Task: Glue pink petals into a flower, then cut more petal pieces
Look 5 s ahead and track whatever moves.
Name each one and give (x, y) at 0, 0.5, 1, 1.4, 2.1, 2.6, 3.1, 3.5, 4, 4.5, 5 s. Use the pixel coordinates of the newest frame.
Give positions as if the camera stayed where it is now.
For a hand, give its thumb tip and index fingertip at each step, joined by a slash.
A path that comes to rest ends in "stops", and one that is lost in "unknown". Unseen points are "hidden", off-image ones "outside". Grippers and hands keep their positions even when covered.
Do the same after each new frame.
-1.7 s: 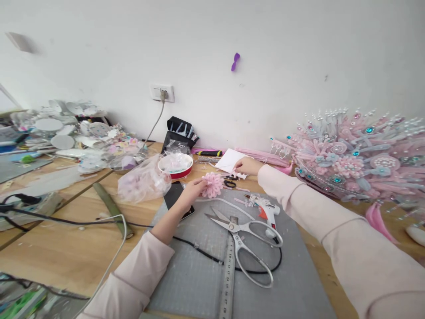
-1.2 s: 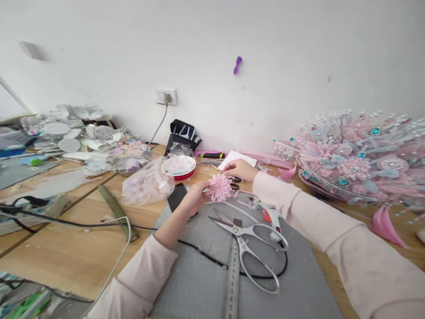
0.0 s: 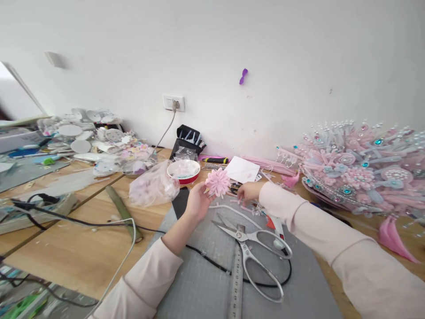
large silver scissors: (246, 243) (246, 243) (246, 243) (246, 243) (246, 243) (261, 252) (277, 262) (283, 278) stops
steel ruler: (237, 277) (237, 277) (237, 277) (237, 277) (237, 277) (237, 277) (237, 277) (237, 277) (236, 292) (234, 298) (243, 294)
short pink pipe-cleaner piece: hidden hidden (239, 184) (244, 225) (245, 233) (235, 224) (241, 207) (254, 224) (250, 238) (248, 238) (251, 233)
left hand: (207, 184)/(208, 184) (201, 184)/(199, 186) (210, 187)/(212, 189) (234, 228)/(232, 236) (240, 244)/(233, 246) (232, 229)/(227, 234) (243, 215)/(236, 213) (257, 235)/(249, 221) (243, 252)/(238, 231) (239, 260)/(236, 232) (252, 257)/(246, 226)
right hand: (244, 207)/(238, 201) (239, 190)/(235, 193) (240, 180)/(238, 184) (250, 228)/(252, 238) (247, 233)/(247, 237) (270, 236)/(267, 242) (266, 231)/(270, 230) (254, 230)/(252, 234) (247, 238)/(249, 242) (246, 240)/(249, 244) (248, 234)/(251, 238)

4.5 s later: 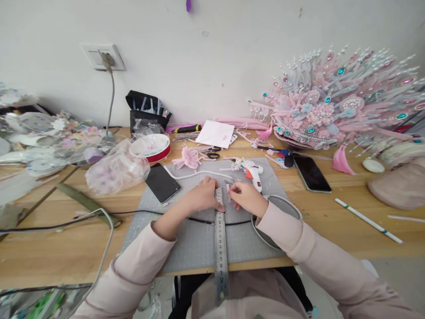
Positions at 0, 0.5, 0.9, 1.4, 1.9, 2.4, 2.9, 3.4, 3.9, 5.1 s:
steel ruler: (221, 239) (225, 235) (229, 231) (229, 231) (230, 232) (230, 232) (227, 228) stops
short pink pipe-cleaner piece: (228, 192) (230, 188) (231, 184) (232, 183) (231, 185) (232, 185) (233, 181) (229, 184) (225, 182) (231, 185)
left hand: (223, 211)/(218, 191) (232, 206)/(225, 183) (235, 200)/(224, 178) (237, 201)/(227, 177) (235, 202)/(234, 176) (234, 202)/(234, 177) (228, 196)/(228, 174) (233, 183)/(232, 185) (227, 175)/(226, 178) (231, 183)/(230, 190)
right hand: (227, 195)/(230, 197) (227, 189)/(230, 192) (226, 184)/(231, 188) (228, 184)/(230, 187) (228, 184)/(231, 186) (228, 184)/(231, 186) (230, 182)/(232, 185) (228, 185)/(229, 188) (224, 189)/(225, 190) (233, 183)/(233, 186)

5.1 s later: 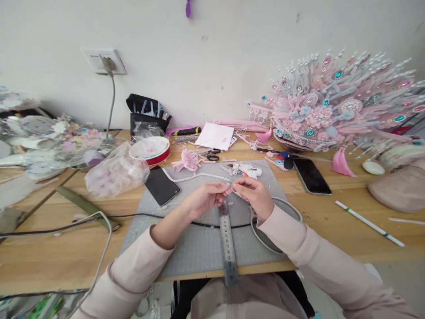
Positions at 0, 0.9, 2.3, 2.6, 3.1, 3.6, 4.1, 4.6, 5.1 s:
left hand: (230, 186)/(229, 193) (229, 189)/(226, 195) (234, 196)/(229, 200) (232, 197)/(229, 202) (231, 184)/(227, 195) (232, 189)/(230, 195) (230, 189)/(226, 195) (231, 197)/(227, 199) (235, 190)/(229, 196)
right hand: (232, 185)/(232, 189) (229, 189)/(227, 193) (232, 195)/(231, 201) (232, 196)/(233, 201) (233, 188)/(231, 194) (232, 190)/(233, 199) (231, 191)/(229, 193) (232, 197)/(229, 202) (232, 191)/(233, 199)

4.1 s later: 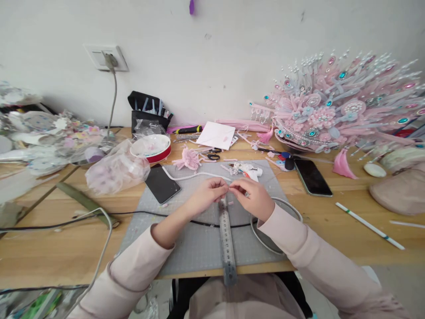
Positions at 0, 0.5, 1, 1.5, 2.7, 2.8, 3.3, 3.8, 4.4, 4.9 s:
short pink pipe-cleaner piece: (229, 187) (229, 194) (232, 189) (231, 186) (225, 188) (225, 188) (226, 182) (204, 203) (192, 210) (192, 210)
left hand: (231, 189)/(226, 195) (231, 196)/(227, 199) (235, 189)/(230, 195) (231, 183)/(228, 192) (229, 183)/(229, 190) (230, 183)/(229, 189) (224, 173)/(226, 184) (211, 202)/(205, 207) (199, 198)/(201, 195) (214, 180)/(211, 187)
right hand: (231, 190)/(230, 193) (232, 197)/(229, 201) (232, 191)/(234, 198) (231, 188)/(233, 193) (228, 190)/(227, 198) (228, 189)/(227, 198) (231, 185)/(227, 192) (226, 191)/(225, 198) (238, 185)/(234, 188) (245, 160)/(246, 166)

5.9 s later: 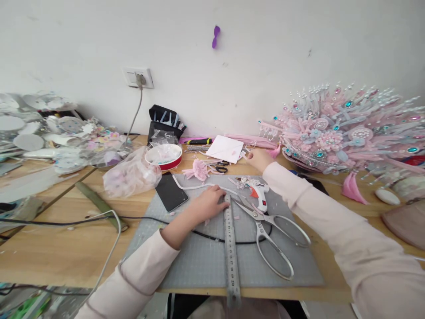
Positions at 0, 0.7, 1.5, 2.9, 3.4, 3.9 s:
steel ruler: (230, 245) (233, 245) (233, 241) (230, 254) (222, 252) (217, 257)
pink pipe-cleaner strip: (246, 152) (236, 193) (233, 195) (241, 198) (235, 193) (240, 194)
left hand: (228, 204)/(227, 198) (234, 202)/(227, 188) (229, 185)/(226, 191) (243, 202)/(238, 205) (233, 197)/(233, 191) (242, 199)/(240, 204)
right hand: (245, 162)/(247, 165) (237, 198)/(238, 202) (234, 202)/(239, 208) (241, 193)/(246, 194) (240, 193)/(235, 194) (241, 196)/(233, 190)

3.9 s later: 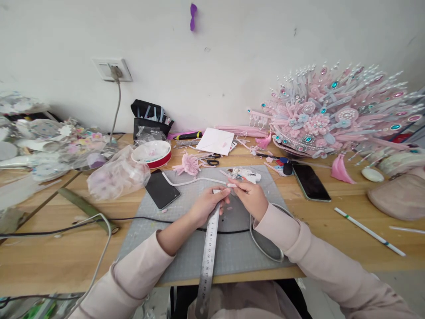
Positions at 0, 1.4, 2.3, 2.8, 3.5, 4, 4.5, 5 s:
steel ruler: (210, 248) (222, 227) (225, 232) (224, 240) (222, 242) (223, 238) (225, 238) (218, 239)
pink pipe-cleaner strip: (231, 185) (232, 190) (231, 183) (227, 194) (229, 196) (221, 192) stops
left hand: (233, 190)/(232, 195) (211, 179)/(208, 177) (231, 188)/(226, 193) (227, 183)/(225, 193) (230, 187)/(227, 193) (222, 181)/(220, 186) (221, 181)/(220, 186) (224, 182)/(221, 190)
right hand: (233, 187)/(225, 182) (219, 205)/(234, 202) (227, 189)/(231, 197) (222, 194)/(229, 203) (222, 197)/(229, 206) (220, 202)/(223, 207) (222, 199)/(222, 204) (221, 199)/(226, 204)

